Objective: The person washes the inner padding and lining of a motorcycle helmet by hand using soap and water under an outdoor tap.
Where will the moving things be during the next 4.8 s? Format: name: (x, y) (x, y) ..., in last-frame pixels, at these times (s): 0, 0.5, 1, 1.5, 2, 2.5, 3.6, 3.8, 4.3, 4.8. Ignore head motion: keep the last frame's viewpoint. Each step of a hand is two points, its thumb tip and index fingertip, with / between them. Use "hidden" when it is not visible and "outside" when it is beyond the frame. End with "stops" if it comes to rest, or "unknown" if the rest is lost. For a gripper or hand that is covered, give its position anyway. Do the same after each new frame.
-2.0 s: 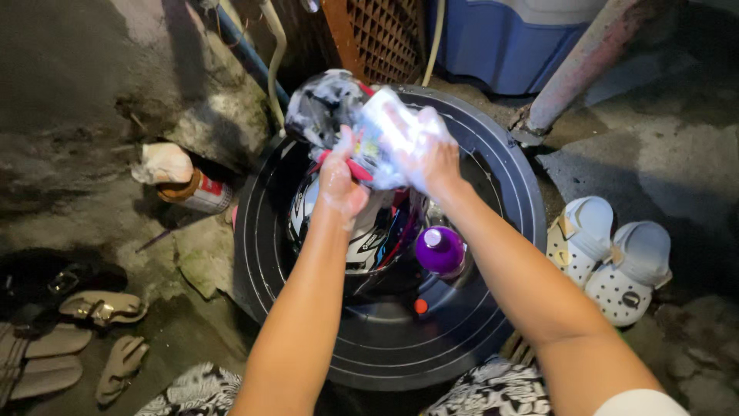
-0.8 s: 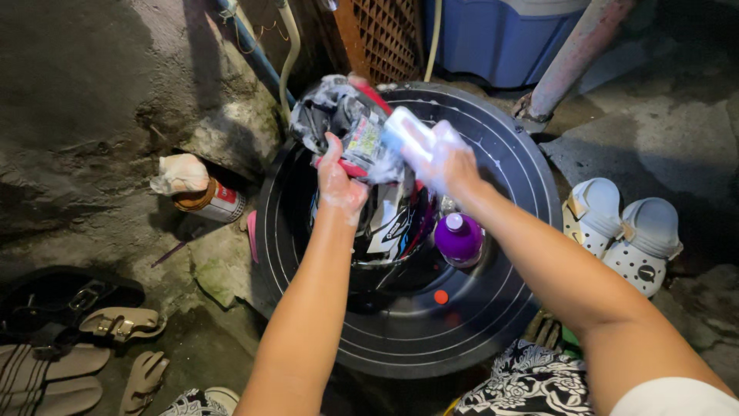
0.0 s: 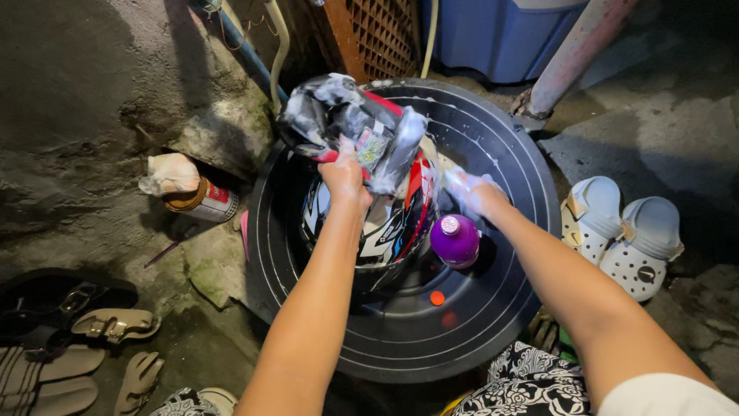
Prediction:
grey and red padded helmet liner: (350, 127) (359, 113) (375, 106) (380, 106) (383, 115) (390, 97) (368, 125) (376, 118) (373, 123) (354, 132)
white scrub brush: (457, 185) (455, 187) (450, 191) (440, 201) (440, 201) (440, 201) (440, 201) (440, 201) (440, 201) (453, 193)
left hand: (344, 134)/(345, 138) (352, 126)/(364, 128) (402, 139)/(393, 123) (411, 158)/(409, 145) (405, 166)/(399, 150) (334, 133)/(360, 112) (345, 140)/(357, 127) (352, 165)/(364, 163) (385, 170)/(397, 166) (377, 182)/(366, 145)
right hand: (452, 184)/(455, 168) (403, 126)/(393, 116) (437, 82)/(424, 81) (485, 55)/(423, 60) (479, 71)/(409, 90) (418, 94)/(403, 78) (468, 67)/(419, 82) (479, 58)/(424, 69) (456, 117)/(446, 132) (456, 210)/(464, 200)

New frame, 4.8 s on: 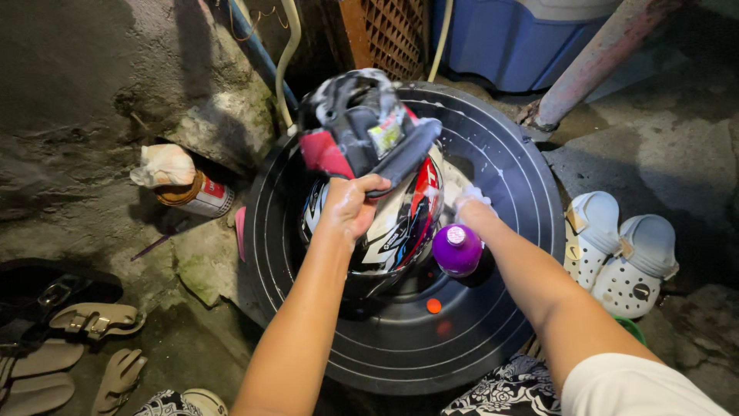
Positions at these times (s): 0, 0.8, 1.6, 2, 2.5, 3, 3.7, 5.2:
white scrub brush: (462, 196) (443, 155) (469, 148) (473, 203) stops
purple soap bottle: (457, 250) (457, 250) (457, 250) (457, 250) (453, 238) (491, 194) (485, 183) (471, 236)
left hand: (386, 182)/(375, 144) (369, 148)/(379, 140) (366, 158)/(367, 141) (382, 185)/(382, 154) (376, 169)/(386, 153) (361, 147)/(380, 137) (370, 152)/(393, 147) (342, 130)/(350, 135)
right hand: (457, 213)/(465, 204) (423, 168)/(416, 136) (458, 163)/(461, 139) (475, 210)/(461, 181) (453, 268)/(458, 208) (487, 208)/(498, 152) (477, 203)/(445, 145) (475, 258)/(480, 202)

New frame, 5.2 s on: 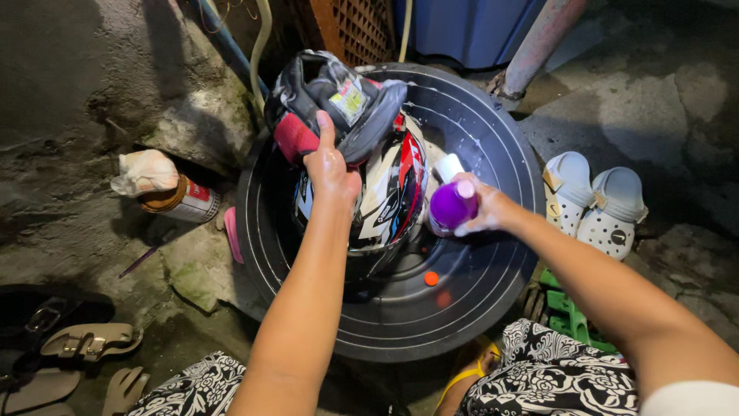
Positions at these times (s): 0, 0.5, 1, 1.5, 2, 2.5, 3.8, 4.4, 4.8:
grey and red padded helmet liner: (333, 110) (360, 83) (365, 70) (361, 100) (350, 90) (353, 79) (354, 97) (372, 107) (362, 84)
left hand: (318, 112)/(326, 119) (356, 108)/(364, 101) (401, 101)/(371, 74) (350, 94)/(353, 102) (386, 154)/(327, 92) (327, 115)/(349, 104) (355, 135)/(349, 125) (333, 104)/(363, 112) (353, 106)/(355, 118)
right hand: (458, 230)/(457, 176) (403, 69)/(369, 74) (448, 45)/(398, 43) (390, 62)/(362, 72) (376, 67)/(373, 75) (407, 48)/(366, 53) (376, 100)/(376, 97) (390, 112)/(393, 112) (366, 102)/(371, 112)

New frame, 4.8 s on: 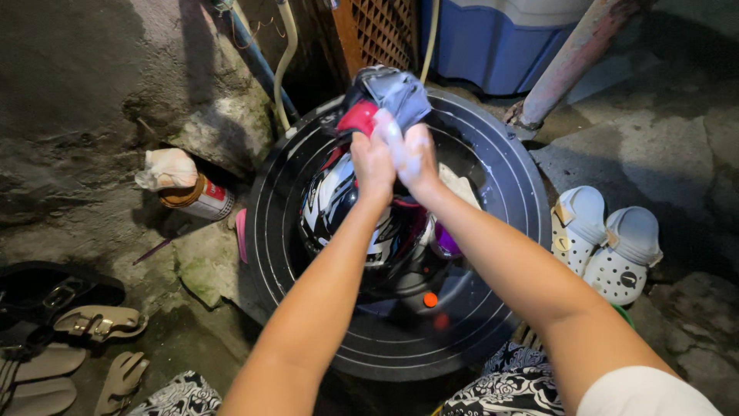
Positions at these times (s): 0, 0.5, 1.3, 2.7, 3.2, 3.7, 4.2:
grey and red padded helmet liner: (385, 104) (398, 118) (419, 120) (425, 142) (413, 157) (403, 137) (407, 135)
left hand: (374, 124)/(376, 135) (377, 116)/(381, 119) (404, 93)/(400, 101) (402, 123)/(394, 119) (371, 101)/(385, 113) (340, 120)/(382, 110) (345, 124)/(383, 111)
right hand: (386, 122)/(391, 132) (383, 168)/(385, 151) (441, 94)/(445, 79) (485, 151)/(473, 145) (475, 257)/(486, 169) (452, 263)/(455, 204) (457, 262)/(439, 224)

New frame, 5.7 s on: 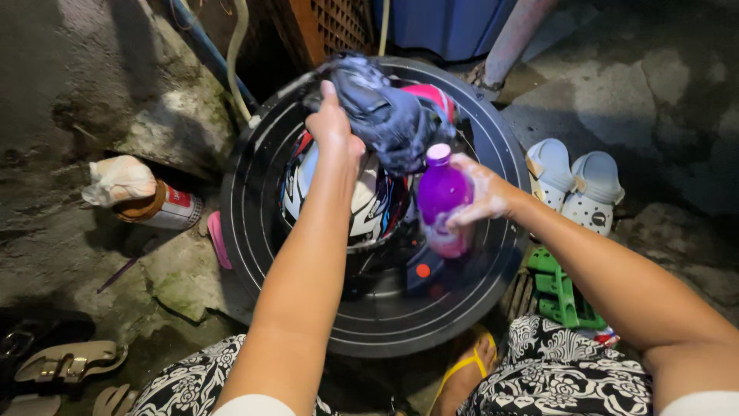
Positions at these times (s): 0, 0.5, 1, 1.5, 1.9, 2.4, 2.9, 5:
grey and red padded helmet liner: (387, 113) (390, 115) (386, 80) (343, 62) (335, 68) (352, 83) (317, 70) (311, 81)
purple soap bottle: (445, 202) (441, 200) (429, 208) (429, 208) (429, 208) (429, 208) hidden hidden
left hand: (324, 78)/(342, 84) (359, 69)/(368, 69) (362, 52)/(372, 51) (340, 48)/(342, 60) (308, 55)/(328, 69) (346, 68)/(358, 66) (296, 57)/(233, 32) unknown
right hand: (451, 229)/(433, 173) (440, 225)/(445, 176) (439, 77)/(446, 71) (353, 34)/(360, 48) (344, 45)/(353, 60) (362, 32)/(335, 46) (320, 43)/(322, 42) (323, 11)/(316, 12)

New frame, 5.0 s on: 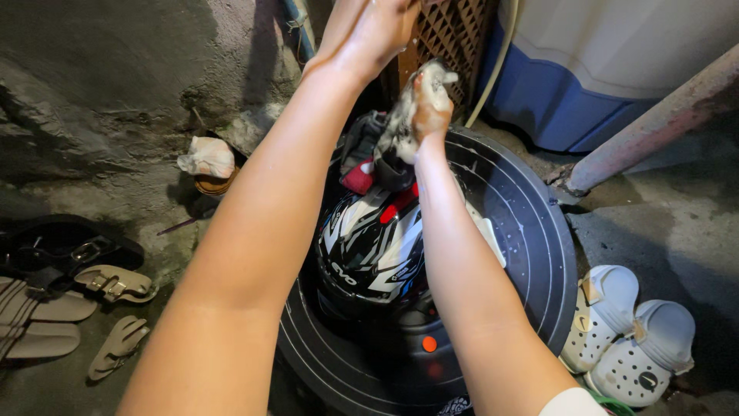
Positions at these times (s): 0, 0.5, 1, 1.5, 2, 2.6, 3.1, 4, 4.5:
grey and red padded helmet liner: (393, 133) (394, 127) (395, 121) (400, 109) (411, 103) (418, 102) (410, 100) (419, 96) (409, 86)
right hand: (422, 77)/(417, 77) (401, 84)/(400, 80) (401, 80)/(397, 79) (433, 64)/(419, 67) (432, 65)/(418, 75) (453, 83)/(428, 94) (423, 80)/(425, 84) (441, 76)/(428, 97) (420, 84)/(406, 87)

